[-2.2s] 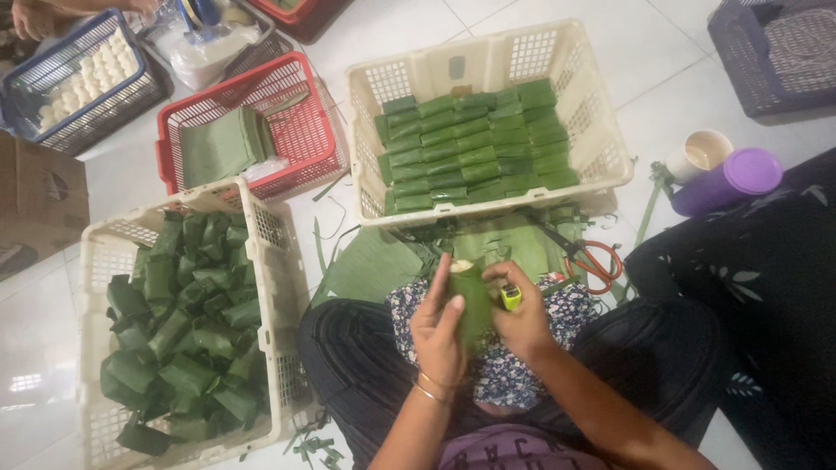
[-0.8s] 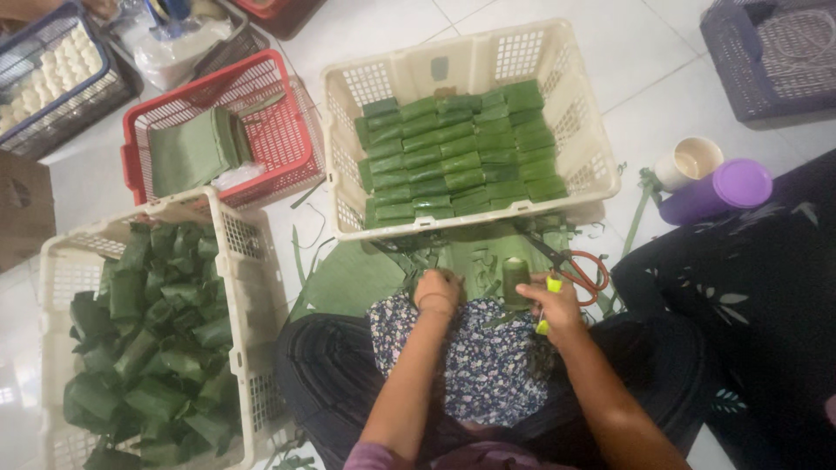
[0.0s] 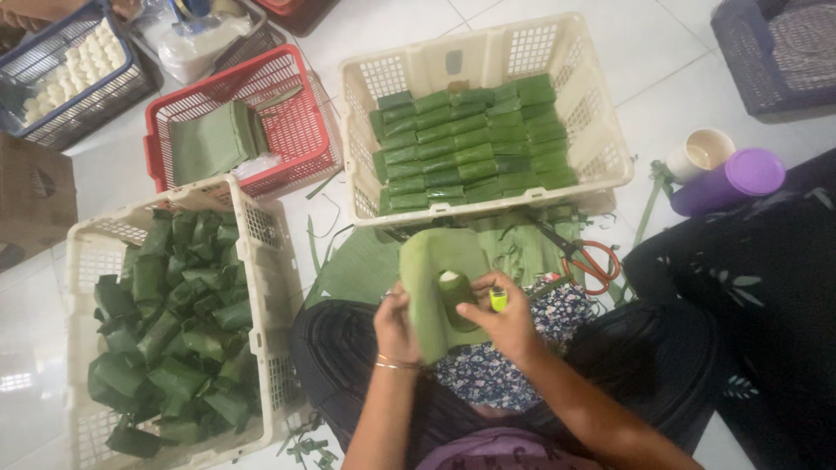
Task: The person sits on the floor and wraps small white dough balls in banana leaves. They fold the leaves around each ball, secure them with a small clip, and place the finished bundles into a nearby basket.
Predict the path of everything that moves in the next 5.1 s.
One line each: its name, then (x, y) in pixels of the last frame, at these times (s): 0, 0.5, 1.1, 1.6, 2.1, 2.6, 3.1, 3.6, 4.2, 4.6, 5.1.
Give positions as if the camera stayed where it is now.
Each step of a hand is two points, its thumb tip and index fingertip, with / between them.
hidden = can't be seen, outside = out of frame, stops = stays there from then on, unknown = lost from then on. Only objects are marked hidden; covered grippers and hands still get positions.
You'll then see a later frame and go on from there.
banana-leaf roll with white filling: (457, 300) (558, 273) (549, 269) (555, 268) (479, 279) (569, 264) (565, 268) (578, 265) (549, 269) (538, 277) (546, 257)
small neon-yellow stapler: (498, 300) (590, 291) (578, 288) (585, 288) (525, 297) (607, 287) (601, 291) (611, 290) (568, 282) (562, 285) (573, 272)
light green banana leaf sheet: (439, 285) (364, 266) (377, 270) (377, 270) (377, 270) (377, 270) (377, 270) (377, 270) hidden hidden hidden
light green banana leaf sheet: hidden hidden (471, 260) (467, 263) (443, 277) (363, 262) (339, 253) (339, 253) hidden hidden hidden
broad ribbed banana leaf sheet: hidden hidden hidden hidden hidden (474, 265) (492, 251) (460, 265) (350, 262) stops
left hand: (397, 297)/(411, 279) (378, 254)/(369, 246) (453, 273)/(439, 264) (446, 260)/(438, 261) (417, 302)/(437, 253) (346, 260)/(321, 248) (488, 274)/(475, 256) (437, 283)/(420, 245) (481, 277)/(484, 272) (477, 273)/(440, 252) (495, 282)/(442, 264)
right hand: (463, 309)/(473, 290) (557, 275)/(572, 266) (552, 272)/(565, 262) (557, 270)/(572, 262) (488, 286)/(501, 264) (574, 267)/(589, 253) (570, 273)/(586, 264) (586, 268)/(599, 264) (538, 267)/(543, 254) (530, 277)/(537, 260) (540, 251)/(553, 251)

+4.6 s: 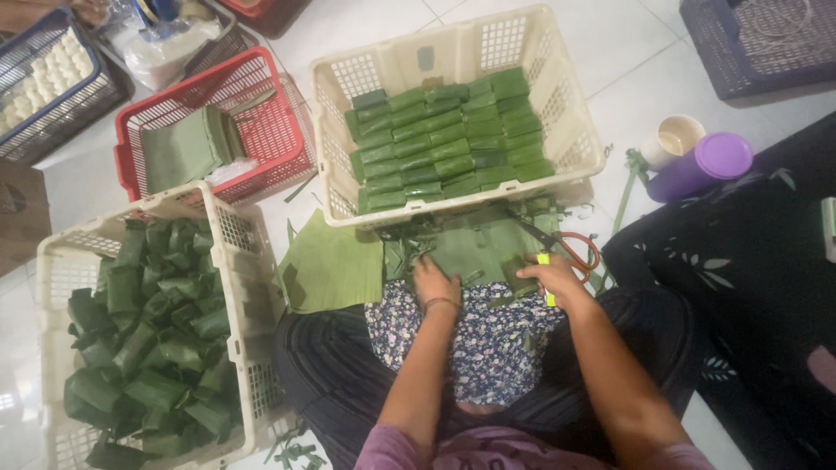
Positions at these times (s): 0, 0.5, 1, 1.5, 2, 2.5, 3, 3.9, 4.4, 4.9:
banana-leaf roll with white filling: (522, 272) (529, 251) (545, 241) (537, 249) (539, 247) (539, 248) (542, 248) (550, 246) (590, 231) (586, 237)
small neon-yellow stapler: (546, 278) (556, 264) (566, 264) (564, 264) (563, 267) (565, 267) (567, 267) (567, 266) (598, 260) (597, 262)
stack of green banana leaf sheets: (481, 251) (481, 251) (492, 256) (483, 247) (488, 243) (495, 244) (503, 242) (514, 252) (513, 263) (518, 261)
left hand: (462, 270)/(424, 251) (480, 278)/(427, 262) (494, 264)/(466, 236) (467, 252)/(424, 256) (482, 260)/(450, 254) (492, 257)/(452, 242) (502, 265)/(467, 236) (470, 281)/(481, 243) (480, 265)/(471, 246) (503, 255)/(493, 236)
right hand: (514, 271)/(521, 254) (523, 245)/(536, 244) (541, 232)/(552, 231) (535, 241)/(551, 234) (538, 241)/(556, 234) (540, 242)/(553, 231) (541, 242)/(558, 225) (550, 237)/(557, 223) (587, 228)/(593, 221) (587, 228)/(601, 224)

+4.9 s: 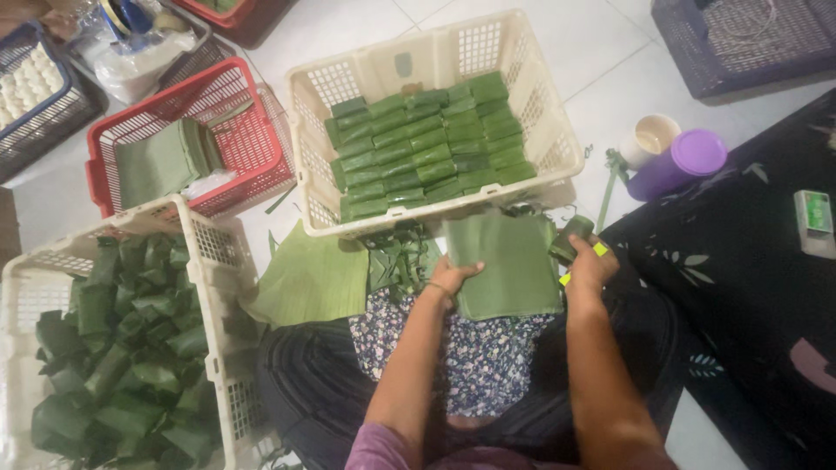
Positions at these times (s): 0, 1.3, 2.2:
banana-leaf roll with white filling: (571, 239) (597, 225) (585, 235)
small neon-yellow stapler: (583, 264) (613, 258) (606, 256)
left hand: (489, 260)/(479, 241) (480, 262)/(443, 233) (469, 262)/(466, 251)
right hand: (571, 230)/(584, 225) (599, 227)/(613, 213) (577, 232)/(594, 218)

